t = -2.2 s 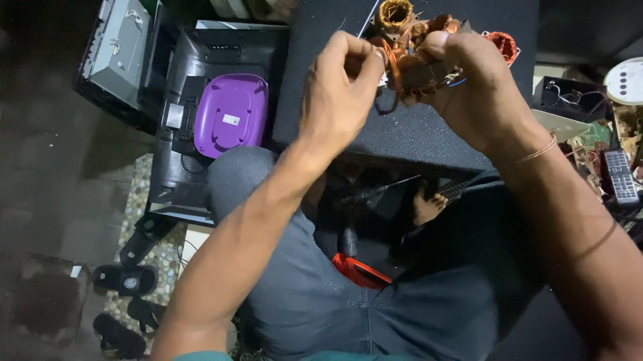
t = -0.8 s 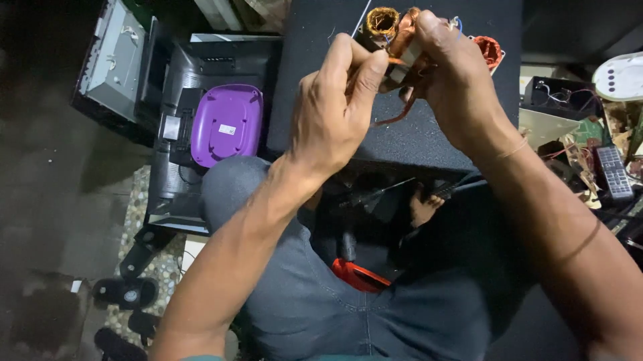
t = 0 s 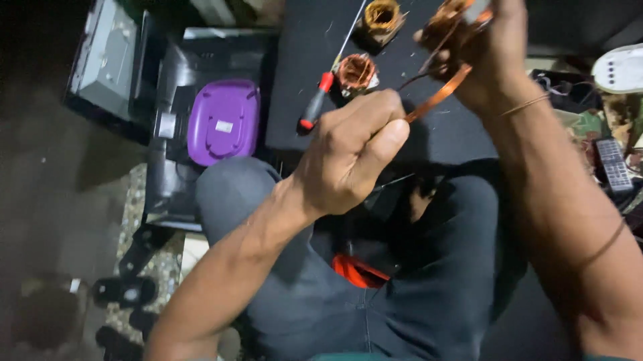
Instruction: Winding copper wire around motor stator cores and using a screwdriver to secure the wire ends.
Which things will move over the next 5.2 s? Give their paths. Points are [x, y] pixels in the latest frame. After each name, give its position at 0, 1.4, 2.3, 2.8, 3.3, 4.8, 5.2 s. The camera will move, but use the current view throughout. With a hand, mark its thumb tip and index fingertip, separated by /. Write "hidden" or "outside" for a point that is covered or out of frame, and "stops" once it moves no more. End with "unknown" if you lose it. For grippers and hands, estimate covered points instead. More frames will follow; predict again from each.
large copper-wound motor stator: [457, 22] [494, 15] [489, 34] [461, 62] [448, 82] [448, 54] [434, 17]
loose copper wire bundle: [432, 100] [415, 77] [382, 95] [361, 93] [386, 111] [378, 119] [395, 72]
left hand: [398, 124]/[385, 148] [404, 84]/[369, 136] [372, 61]/[363, 98] [361, 49]/[320, 91] [376, 89]/[346, 107] [427, 65]/[428, 20] [429, 4]/[410, 50]
right hand: outside/[445, 23] outside/[475, 2] outside/[461, 20] [471, 16]/[408, 63] [460, 10]/[406, 94] outside/[416, 61] outside/[409, 26]

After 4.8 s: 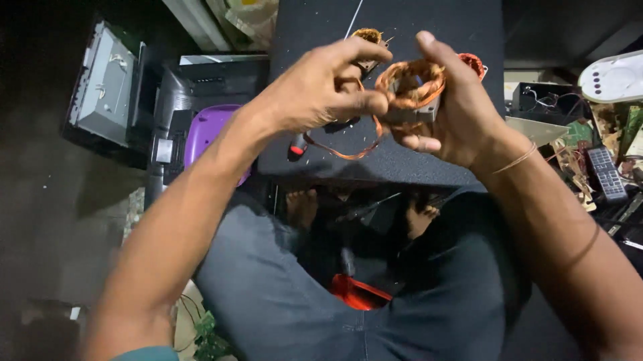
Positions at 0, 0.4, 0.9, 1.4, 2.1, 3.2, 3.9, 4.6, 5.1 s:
large copper-wound motor stator: [410, 92] [398, 56] [407, 63] [397, 81] [384, 70] [421, 32] [421, 39] [427, 43] [438, 41]
loose copper wire bundle: [350, 152] [367, 105] [395, 106] [385, 127] hidden [407, 93] [389, 127] [424, 127] [394, 115]
left hand: [388, 106]/[393, 59] [392, 45]/[380, 83] [418, 44]/[393, 83] [400, 82]/[386, 85] [397, 87]/[384, 99] [398, 103]/[381, 117] [421, 72]/[398, 81] [411, 88]/[392, 101] [394, 79]/[387, 71]
right hand: [420, 35]/[382, 99] outside/[376, 63] [424, 11]/[377, 51] [411, 49]/[395, 66] [408, 27]/[382, 66] outside/[411, 20] [467, 3]/[425, 30] [472, 4]/[432, 27] [483, 1]/[437, 23]

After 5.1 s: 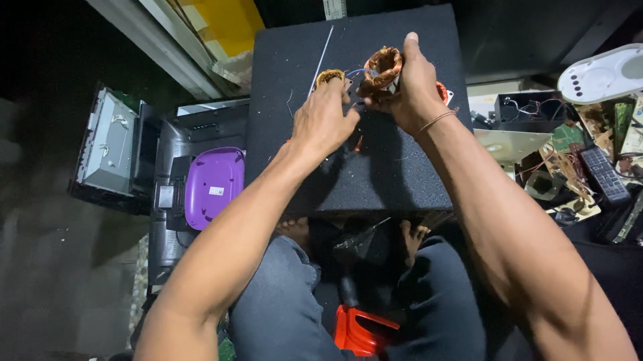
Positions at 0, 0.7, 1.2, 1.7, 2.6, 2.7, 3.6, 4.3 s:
loose copper wire bundle: [358, 142] [359, 140] hidden hidden [342, 145] [345, 143] [357, 147] [372, 144]
left hand: [352, 110]/[344, 103] [368, 71]/[361, 68] [393, 77]/[386, 83] [386, 78]/[375, 86] [348, 79]/[334, 75] [354, 85]/[344, 81] [371, 97]/[360, 111] [378, 99]/[357, 113]
right hand: [413, 34]/[381, 57] [432, 32]/[381, 54] [436, 37]/[391, 58] [417, 34]/[391, 69] [400, 41]/[371, 58] [395, 40]/[371, 55] [409, 45]/[371, 62] [421, 44]/[394, 60]

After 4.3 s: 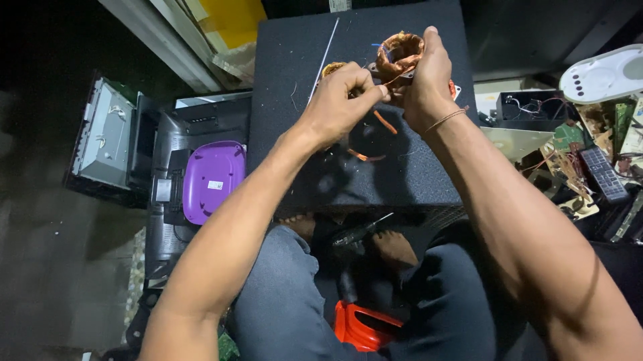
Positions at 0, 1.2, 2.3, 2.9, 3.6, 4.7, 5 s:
large copper-wound motor stator: [400, 58] [396, 54] [385, 55] [411, 51] [391, 47] [366, 101] [371, 97]
loose copper wire bundle: [377, 135] [382, 136] [363, 161] [359, 93] [328, 77] [325, 97] [336, 90]
left hand: [383, 89]/[362, 103] [379, 108]/[384, 120] [388, 136]/[386, 151] [332, 77]/[344, 96] [298, 53]/[306, 72] [319, 60]/[314, 75] [304, 47]/[329, 51]
right hand: [428, 33]/[400, 50] [424, 31]/[414, 49] [411, 40]/[390, 52] [436, 28]/[404, 42] [413, 16]/[382, 40] [351, 71]/[346, 106] [363, 68]/[345, 97]

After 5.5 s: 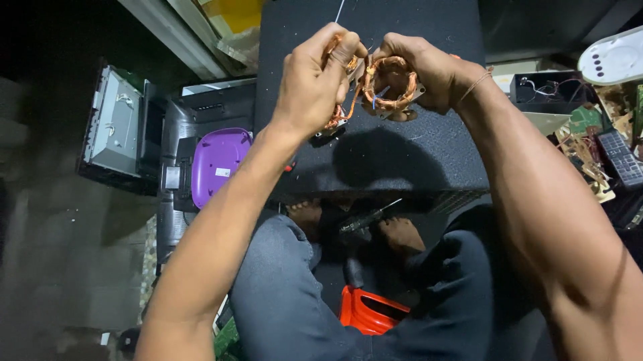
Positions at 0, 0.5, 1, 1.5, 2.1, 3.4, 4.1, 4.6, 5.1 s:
large copper-wound motor stator: [390, 84] [396, 103] [398, 114] [385, 116] [380, 95] [393, 39] [391, 78] [385, 39] [384, 28]
loose copper wire bundle: [352, 85] [363, 87] [361, 99] [356, 75] [343, 74] [347, 47] [361, 71] [355, 44] [356, 52]
left hand: [357, 41]/[362, 60] [362, 55]/[349, 62] [357, 75]/[346, 93] [342, 58]/[358, 68] [333, 46]/[348, 60] [296, 20]/[319, 24] [379, 111]/[362, 31] [366, 67]/[349, 45] [360, 55]/[340, 38]
right hand: [381, 55]/[368, 81] [375, 84]/[375, 129] [364, 77]/[380, 139] [358, 38]/[377, 145] [384, 19]/[355, 122] [399, 19]/[396, 34] [380, 50]/[381, 68] [397, 67]/[373, 32] [396, 29]/[373, 28]

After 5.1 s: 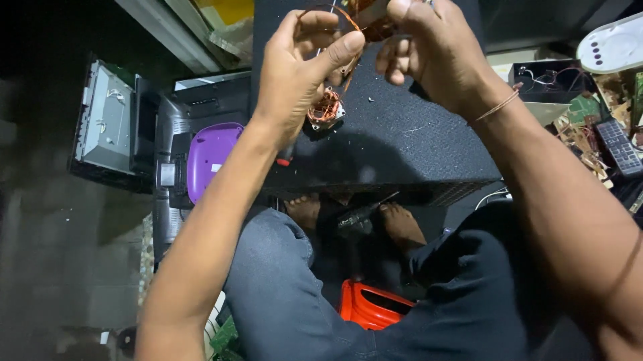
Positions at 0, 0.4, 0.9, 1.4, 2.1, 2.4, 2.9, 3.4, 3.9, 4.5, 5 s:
large copper-wound motor stator: [380, 14] [410, 10] [417, 10] [377, 20] [406, 6] [411, 8] [419, 1] [416, 14] [376, 64] [364, 92] [378, 53]
loose copper wire bundle: [352, 40] [361, 101] [300, 108] [372, 120] [333, 122] [351, 40] [353, 149] [319, 152] [290, 163] [331, 154] [373, 145]
left hand: [356, 43]/[334, 25] [349, 59]/[346, 70] [309, 97]/[308, 91] [360, 90]/[336, 45] [344, 48]/[348, 76] [357, 49]/[358, 63] [374, 76]/[375, 84] [346, 74]/[345, 79] [326, 66]/[328, 80] [342, 75]/[342, 86] [368, 81]/[373, 83]
right hand: [393, 14]/[369, 15] [398, 27]/outside [405, 31]/[413, 15] [358, 60]/[372, 6] [389, 36]/[403, 1] [388, 39]/[404, 5] outside outside/[388, 2] [385, 11]/[356, 52] [353, 63]/[358, 81] [392, 9]/[384, 39]

